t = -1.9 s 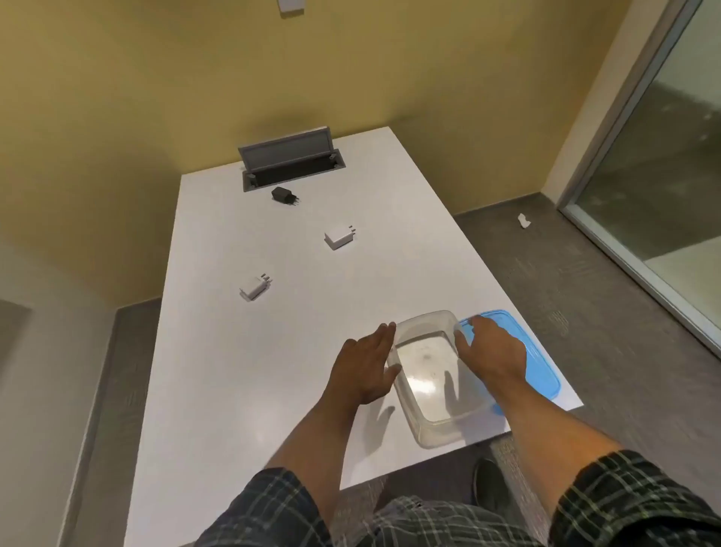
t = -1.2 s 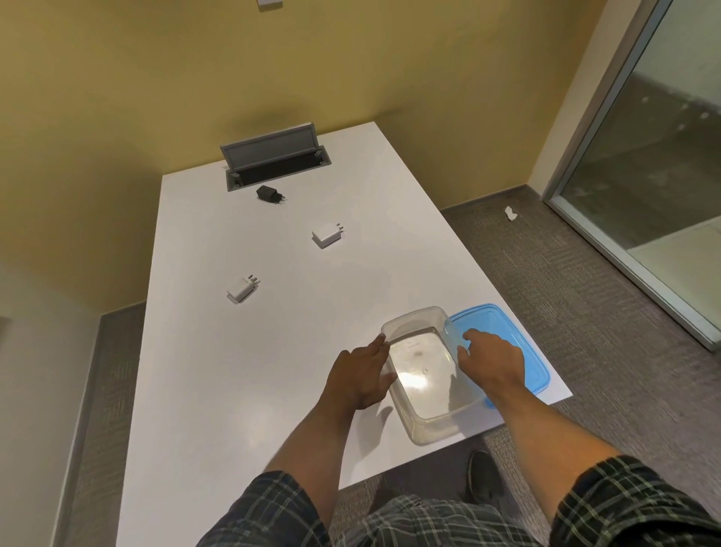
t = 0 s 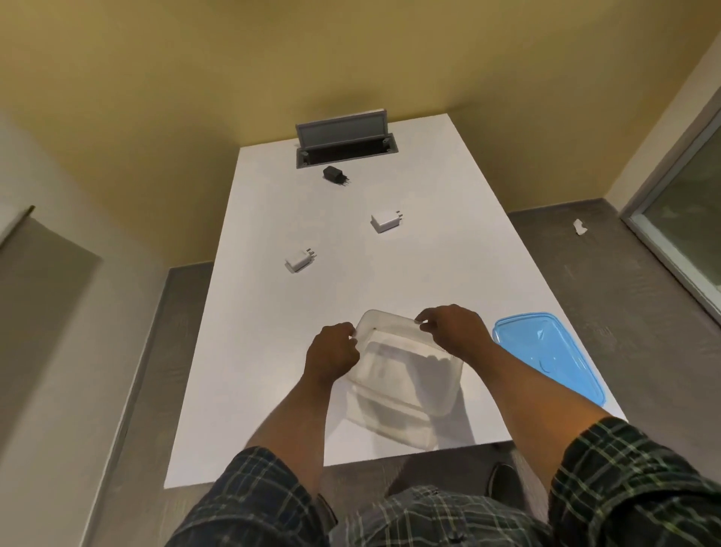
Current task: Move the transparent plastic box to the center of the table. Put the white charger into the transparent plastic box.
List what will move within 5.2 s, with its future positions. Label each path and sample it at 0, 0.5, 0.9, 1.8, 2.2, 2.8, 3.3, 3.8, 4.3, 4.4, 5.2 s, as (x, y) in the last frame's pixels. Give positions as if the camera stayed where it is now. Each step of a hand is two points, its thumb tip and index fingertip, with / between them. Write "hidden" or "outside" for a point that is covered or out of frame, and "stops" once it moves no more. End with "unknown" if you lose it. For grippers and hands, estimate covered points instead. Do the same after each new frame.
transparent plastic box: (406, 367) (378, 358) (386, 361) (388, 368) stops
left hand: (347, 343)/(350, 340) (324, 361)/(324, 359) (332, 364)/(331, 362) (333, 370)/(334, 377) (335, 347)/(328, 357) (321, 310)/(302, 289) (308, 304)/(293, 286) (315, 314)/(293, 297) stops
right hand: (428, 322)/(418, 316) (425, 337)/(432, 321) (434, 340)/(434, 332) (432, 344)/(429, 328) (414, 334)/(430, 324) (378, 284)/(383, 265) (335, 284)/(332, 262) (315, 280)/(308, 257) (302, 271)/(289, 253) (304, 270)/(289, 252) (307, 273)/(309, 263)

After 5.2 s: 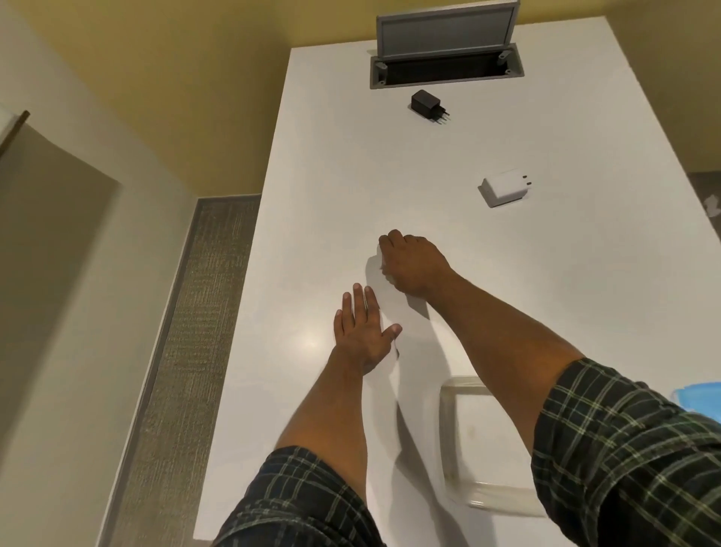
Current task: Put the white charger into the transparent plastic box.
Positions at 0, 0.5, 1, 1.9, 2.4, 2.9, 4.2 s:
small white charger: hidden (440, 271) (483, 393) hidden hidden (454, 438) (454, 438)
left hand: (395, 323)/(367, 290) (390, 359)/(373, 319) (407, 417)/(385, 359) (412, 432)/(386, 388) (410, 431)/(386, 387) (410, 430)/(386, 387) (408, 401)/(389, 361)
right hand: (391, 264)/(393, 248) (439, 293)/(443, 265) (491, 428)/(474, 382) (488, 450)/(459, 438) (476, 450)/(456, 447) (484, 460)/(475, 421) (508, 379)/(491, 380)

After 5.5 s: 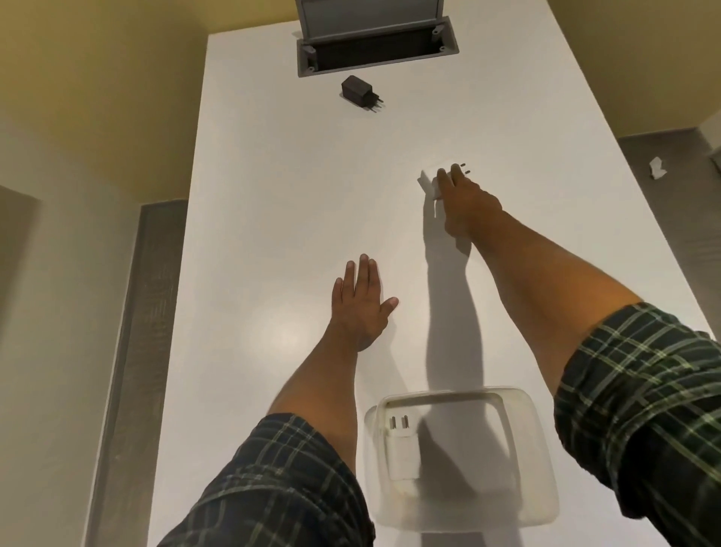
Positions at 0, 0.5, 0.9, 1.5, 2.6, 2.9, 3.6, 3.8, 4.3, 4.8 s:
large white charger: (444, 184) (440, 185) (440, 217) (464, 251) (451, 480) (444, 467) (438, 447) (437, 447) (438, 458) (437, 455)
left hand: (392, 296)/(369, 261) (391, 295)/(369, 260) (392, 295)/(369, 260) (374, 337)/(362, 300) (365, 456)/(354, 401) (365, 455)/(353, 401) (361, 451)/(354, 401) (362, 450)/(354, 402) (359, 451)/(356, 401) (362, 436)/(356, 390)
right hand: (455, 216)/(449, 174) (461, 199)/(450, 171) (460, 230)/(456, 202) (469, 291)/(478, 243) (469, 468)/(439, 452) (454, 462)/(424, 446) (468, 446)/(439, 420) (467, 442)/(433, 420) (461, 449)/(427, 434) (431, 443)/(428, 441)

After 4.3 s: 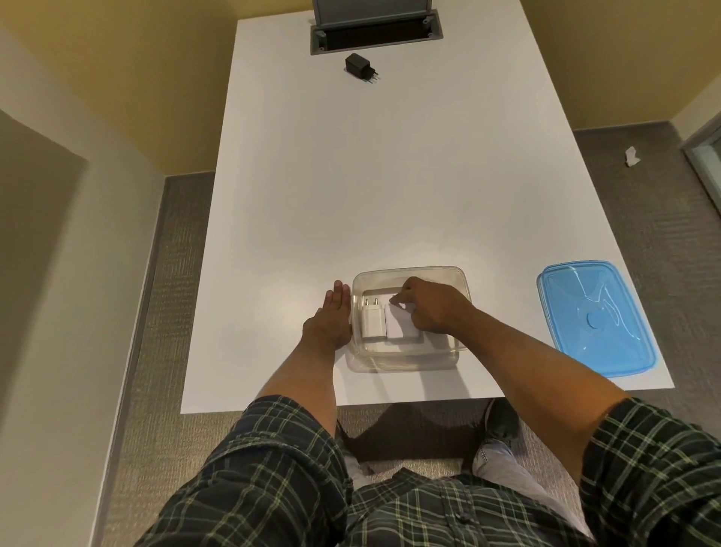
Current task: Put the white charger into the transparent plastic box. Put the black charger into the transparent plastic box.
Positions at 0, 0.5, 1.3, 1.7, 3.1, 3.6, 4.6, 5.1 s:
black charger: (359, 67) (359, 67) (359, 67) (359, 67) (352, 55) (360, 65) (377, 103) (381, 133)
left hand: (344, 319)/(344, 288) (347, 308)/(344, 279) (349, 233)/(338, 212) (349, 198)/(341, 179) (349, 155)/(337, 137) (346, 155)/(336, 139) (345, 156)/(336, 143) (351, 177)/(342, 159)
right hand: (418, 309)/(394, 304) (391, 282)/(390, 284) (398, 189)/(400, 164) (384, 160)/(384, 134) (345, 112)/(351, 67) (348, 113)/(367, 91) (402, 123)/(399, 120) (409, 137)/(398, 124)

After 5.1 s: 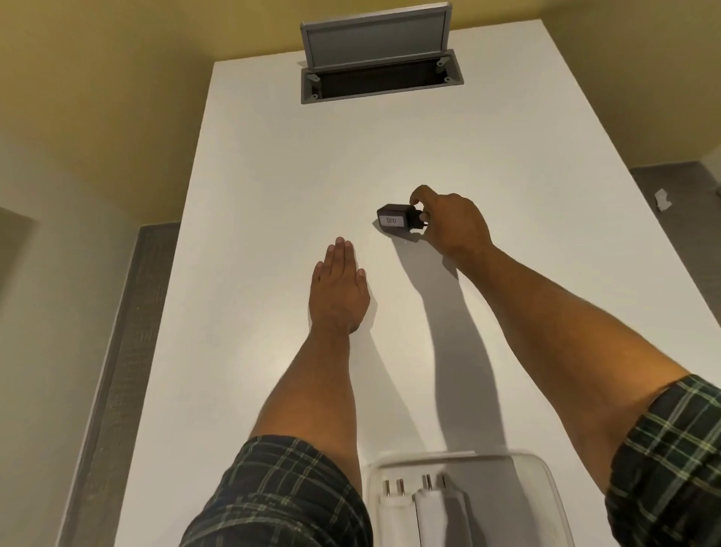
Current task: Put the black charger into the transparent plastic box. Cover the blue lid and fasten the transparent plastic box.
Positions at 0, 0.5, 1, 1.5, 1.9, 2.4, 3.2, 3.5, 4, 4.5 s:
blue plastic lid: outside outside outside outside outside outside outside outside outside (711, 498)
black charger: (398, 218) (427, 277) (455, 446) outside outside outside outside (503, 545) stops
left hand: (355, 271)/(342, 244) (352, 359)/(346, 324) (344, 489)/(327, 441) (351, 500)/(332, 450) (349, 499)/(332, 448) (349, 499)/(332, 448) (328, 506)/(331, 456) (369, 439)/(379, 421) (659, 538)/(652, 524) outside/(691, 531)
right hand: (436, 223)/(421, 204) (476, 265)/(448, 254) (494, 377)/(456, 379) (516, 489)/(512, 516) (534, 517)/(530, 533) (507, 487)/(492, 491) (506, 505)/(503, 507) (542, 474)/(542, 474) outside outside

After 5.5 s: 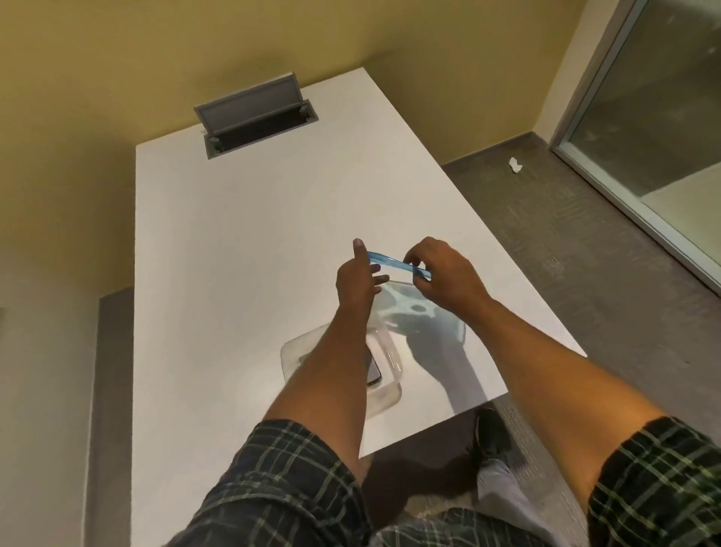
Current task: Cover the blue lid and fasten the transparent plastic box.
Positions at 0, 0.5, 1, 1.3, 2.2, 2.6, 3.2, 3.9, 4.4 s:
blue plastic lid: (399, 266) (352, 300) (347, 340) (346, 353) (345, 355) stops
left hand: (355, 244)/(372, 262) (294, 308)/(299, 301) (285, 344)/(285, 367) (285, 358)/(279, 384) (282, 366)/(280, 381) (285, 369)/(280, 380) (287, 347)/(282, 361) (284, 349)/(274, 363) (283, 351)/(278, 359)
right hand: (411, 277)/(406, 266) (386, 265)/(409, 253) (371, 309)/(380, 311) (371, 320)/(382, 322) (366, 319)/(372, 310) (367, 319)/(372, 310) (367, 318)/(373, 311) (370, 321)/(383, 325) (368, 319)/(391, 331)

